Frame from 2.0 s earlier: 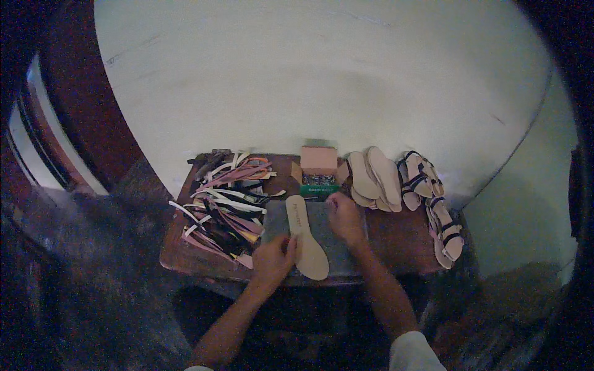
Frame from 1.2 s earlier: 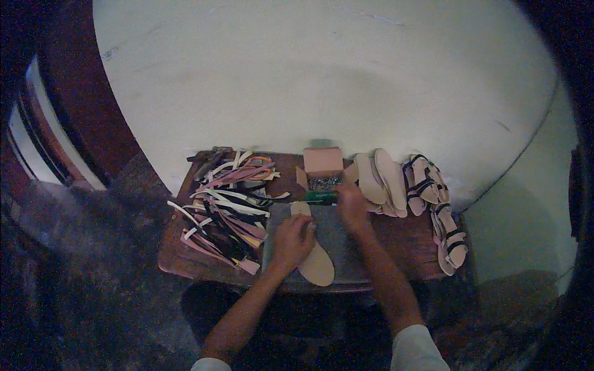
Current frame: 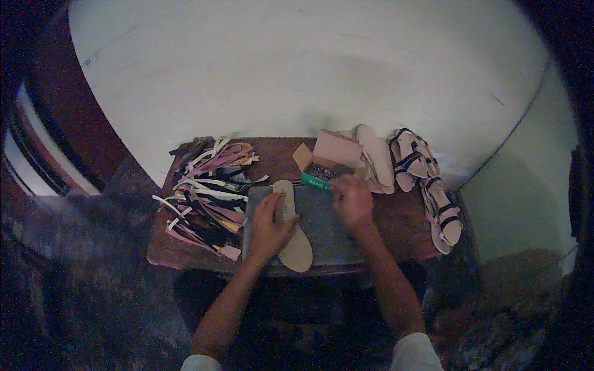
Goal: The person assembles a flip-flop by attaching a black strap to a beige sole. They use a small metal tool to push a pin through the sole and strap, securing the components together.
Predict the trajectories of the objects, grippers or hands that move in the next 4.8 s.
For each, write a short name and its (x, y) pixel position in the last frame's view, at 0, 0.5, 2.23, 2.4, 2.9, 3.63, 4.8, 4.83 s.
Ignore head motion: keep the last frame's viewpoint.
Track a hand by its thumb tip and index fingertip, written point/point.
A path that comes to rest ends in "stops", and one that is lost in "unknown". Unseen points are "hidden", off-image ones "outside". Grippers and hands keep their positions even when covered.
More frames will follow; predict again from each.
beige sandal sole: (291, 228) (289, 228) (276, 238) stops
open cardboard box of shoe nails: (325, 169) (320, 173) (319, 184) stops
black V-shaped strap: hidden hidden (201, 222) (202, 224) (197, 226) (216, 200) (276, 188) (276, 188)
left hand: (297, 219)/(279, 194) (296, 227)/(284, 199) (198, 216)/(194, 211) (195, 226)/(188, 220) (181, 224)/(173, 213) (218, 215)/(219, 208) (258, 214)/(248, 211) (259, 214)/(248, 211)
right hand: (337, 193)/(334, 185) (331, 199)/(327, 185) (276, 231)/(277, 224) (258, 221)/(254, 207) (208, 224)/(209, 215) (226, 219)/(229, 218) (303, 220)/(305, 210) (303, 220)/(305, 210)

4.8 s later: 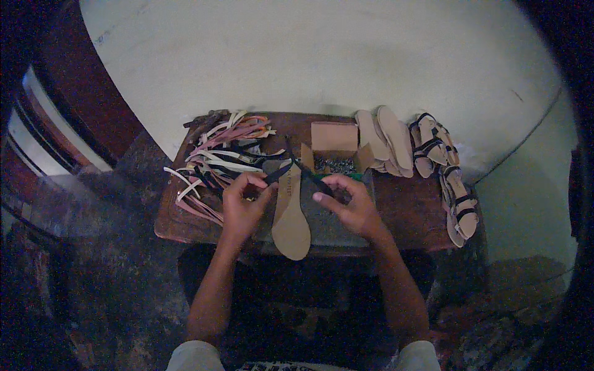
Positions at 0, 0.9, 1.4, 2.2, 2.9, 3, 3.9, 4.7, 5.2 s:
beige sandal sole: (290, 210) (292, 209) (293, 208) (304, 201) (305, 202) (305, 202) (306, 205) (299, 207) (296, 210)
black V-shaped strap: (292, 161) (294, 175) (296, 167) (322, 157) (319, 157) (317, 157) (308, 188) (304, 217) (298, 228)
left hand: (273, 188)/(262, 184) (286, 212)/(274, 196) (292, 205)/(283, 196) (290, 194)/(287, 186) (275, 190)/(282, 186) (279, 193)/(282, 182) (289, 196)/(288, 182) (284, 186)/(285, 180) (287, 190)/(287, 179)
right hand: (318, 196)/(321, 187) (300, 219)/(307, 200) (301, 208)/(306, 202) (311, 197)/(316, 190) (312, 197)/(315, 190) (312, 197)/(316, 192) (312, 197)/(317, 190) (305, 207)/(309, 186) (318, 203)/(317, 168)

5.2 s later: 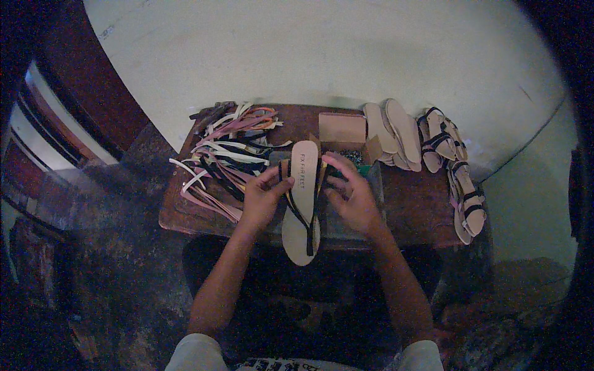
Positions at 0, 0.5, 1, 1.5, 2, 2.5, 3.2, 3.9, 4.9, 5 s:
beige sandal sole: (303, 201) (309, 207) (310, 209) (307, 211) (305, 215) (307, 212) (309, 214) stops
black V-shaped strap: (304, 220) (313, 228) (311, 231) (307, 233) (302, 237) (306, 236) (311, 239) (316, 240) (312, 237) (313, 237)
left hand: (293, 181)/(293, 170) (298, 186)/(298, 177) (299, 186)/(297, 178) (296, 184)/(297, 176) (292, 181)/(294, 179) (290, 180)/(294, 182) (293, 185)/(299, 188) (298, 187)/(300, 185) stops
right hand: (325, 194)/(324, 159) (323, 185)/(334, 163) (320, 187)/(319, 175) (318, 193)/(324, 181) (316, 194)/(316, 189) (320, 193)/(318, 187) stops

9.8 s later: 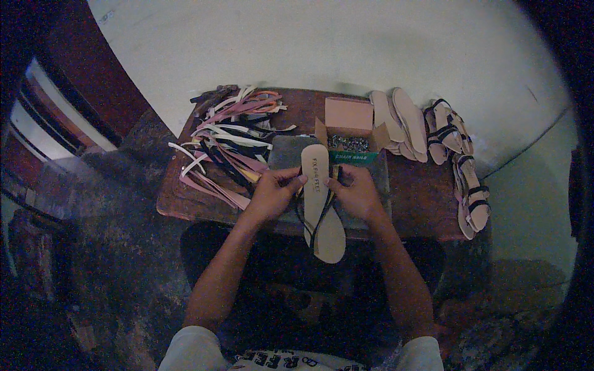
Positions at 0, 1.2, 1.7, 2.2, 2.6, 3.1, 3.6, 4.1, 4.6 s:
black V-shaped strap: (314, 229) (310, 192) (310, 183) stops
right hand: (329, 181)/(327, 175) (332, 167)/(332, 162) (348, 141)/(347, 136) (342, 140)/(340, 136) (342, 133)/(344, 131) (344, 138)/(342, 136) (343, 133)/(343, 132) (323, 156)/(322, 152) (320, 165)/(318, 161)

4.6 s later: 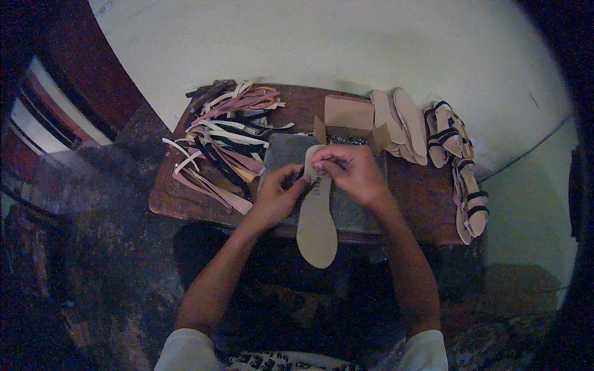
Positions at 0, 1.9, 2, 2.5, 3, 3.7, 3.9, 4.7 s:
right hand: (318, 165)/(317, 161) (317, 176)/(315, 168) (318, 178)/(315, 169) (317, 176)/(317, 170) (316, 176)/(312, 158) (320, 182)/(318, 157) (320, 184)/(319, 160) (318, 178)/(314, 159)

